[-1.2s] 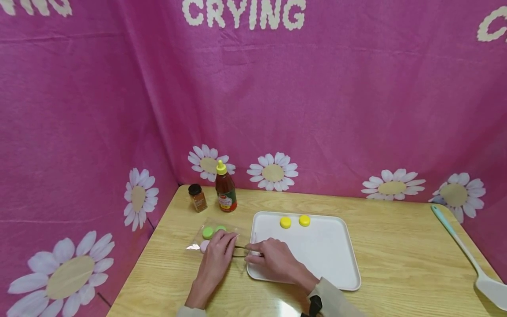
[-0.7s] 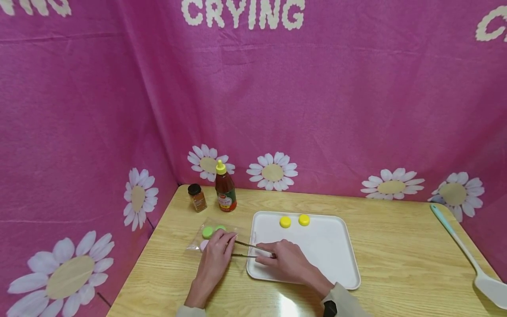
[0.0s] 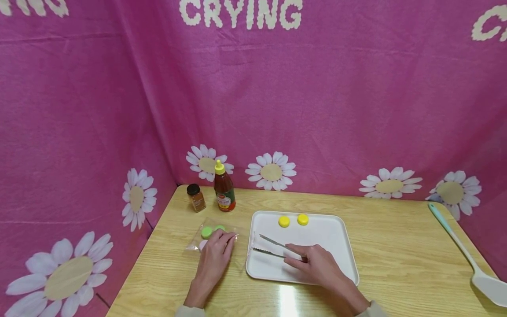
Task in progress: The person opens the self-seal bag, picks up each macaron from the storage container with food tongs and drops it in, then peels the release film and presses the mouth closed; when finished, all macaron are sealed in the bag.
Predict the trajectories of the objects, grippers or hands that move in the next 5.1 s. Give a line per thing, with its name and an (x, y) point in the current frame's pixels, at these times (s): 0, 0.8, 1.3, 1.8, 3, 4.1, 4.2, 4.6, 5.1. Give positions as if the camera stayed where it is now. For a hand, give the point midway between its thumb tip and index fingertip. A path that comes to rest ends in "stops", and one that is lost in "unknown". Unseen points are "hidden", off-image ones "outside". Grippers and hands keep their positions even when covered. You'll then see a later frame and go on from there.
metal food tongs: (280, 251) (319, 235) (324, 233) (324, 233) (313, 239) (257, 245) (254, 245) (246, 242) (248, 242)
yellow macaron: (303, 219) (303, 219) (303, 219) (303, 219) (290, 225) (235, 237) (234, 237) (227, 236) (226, 231)
right hand: (286, 248) (321, 233) (327, 231) (325, 230) (315, 237) (261, 242) (258, 241) (252, 239) (254, 239)

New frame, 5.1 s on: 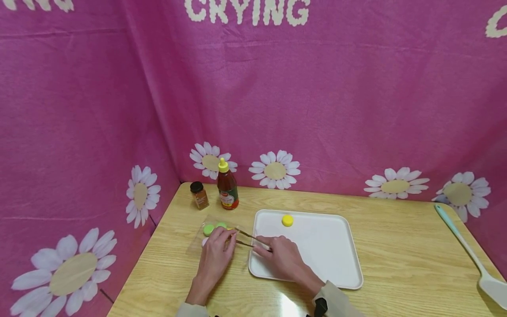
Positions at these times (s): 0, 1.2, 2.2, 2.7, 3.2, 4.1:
metal food tongs: (251, 241) (282, 242) (307, 233) (307, 232) (307, 233) (275, 252)
yellow macaron: (288, 220) (288, 220) (288, 220) (288, 220) (288, 220) (252, 243)
right hand: (257, 238) (288, 241) (309, 230) (311, 231) (310, 231) (281, 249)

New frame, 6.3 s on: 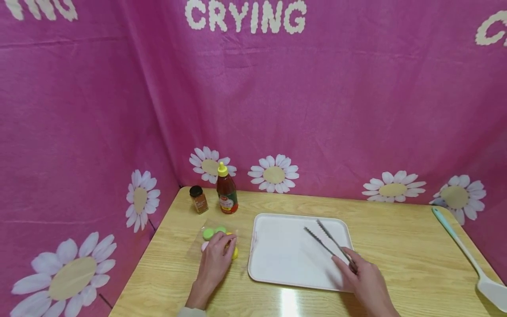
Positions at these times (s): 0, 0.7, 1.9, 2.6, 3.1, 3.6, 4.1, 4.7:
metal food tongs: (331, 246) (384, 255) (387, 263) stops
clear self-seal bag: (212, 242) (212, 242) (212, 243) (212, 243) (227, 252) (226, 266) (255, 303) (283, 300)
yellow macaron: (229, 233) (229, 233) (229, 233) (229, 233) (230, 245) (230, 258) (249, 303) (276, 305)
yellow macaron: (235, 253) (235, 253) (235, 253) (235, 253) (234, 256) (237, 268) (266, 304) (291, 296)
left hand: (240, 235) (241, 236) (240, 237) (240, 238) (253, 228) (250, 244) (262, 267) (274, 266)
right hand: (335, 248) (388, 260) (265, 281) (241, 262) (238, 271) (246, 287) (286, 305) (311, 277)

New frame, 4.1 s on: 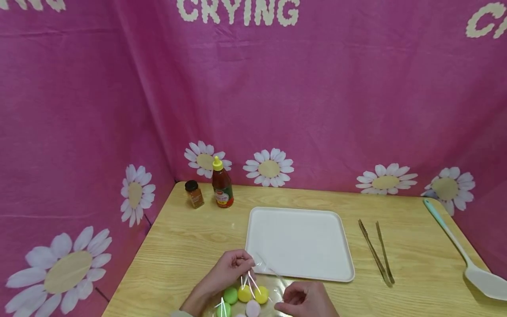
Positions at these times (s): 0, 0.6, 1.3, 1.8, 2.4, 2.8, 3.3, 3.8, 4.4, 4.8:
clear self-seal bag: (250, 294) (278, 291) (277, 290) (281, 287) (295, 269) (296, 268) (295, 266) (290, 266) (287, 270) (286, 270)
yellow macaron: (245, 294) (271, 296) (270, 295) (272, 288) (288, 277) (290, 275) (290, 272) (290, 272) (286, 273) (285, 274)
yellow macaron: (261, 295) (286, 287) (286, 287) (288, 280) (312, 286) (313, 284) (312, 282) (308, 285) hidden hidden
left hand: (258, 259) (269, 259) (265, 257) (262, 255) (274, 239) (276, 238) (274, 232) (273, 231) (273, 233) (275, 236)
right hand: (281, 296) (305, 268) (299, 271) (307, 266) (322, 248) (325, 245) (326, 239) (299, 235) (273, 232) (277, 233)

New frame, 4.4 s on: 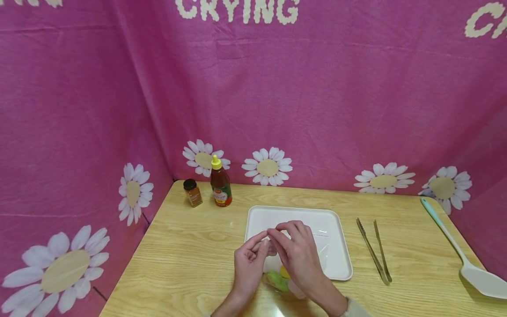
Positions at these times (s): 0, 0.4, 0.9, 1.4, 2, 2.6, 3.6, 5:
clear self-seal bag: (285, 269) (284, 269) (285, 269) (289, 269) (290, 269) (293, 267) stops
thin clear release film strip: hidden hidden hidden hidden (278, 236) (285, 233) (302, 232) (337, 230)
left hand: (272, 232) (273, 235) (275, 237) (276, 237) (279, 237) (282, 239) (279, 239) (275, 237)
right hand: (272, 231) (276, 232) (278, 230) (279, 233) (283, 231) (293, 226) (316, 221) (360, 220)

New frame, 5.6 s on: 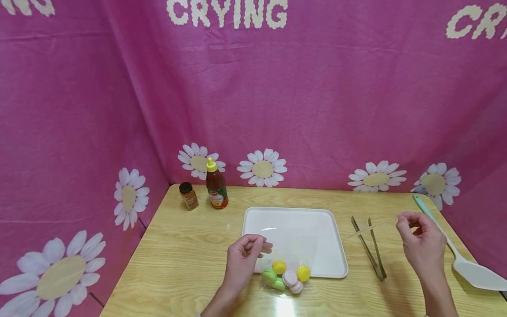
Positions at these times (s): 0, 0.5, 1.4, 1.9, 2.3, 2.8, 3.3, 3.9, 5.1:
left hand: (268, 234) (266, 235) (265, 235) (265, 233) (262, 230) (263, 221) (265, 228) (272, 233) (271, 233)
right hand: (396, 213) (385, 210) (321, 219) (299, 235) (303, 232) (308, 229) (311, 236) (310, 241) (281, 235)

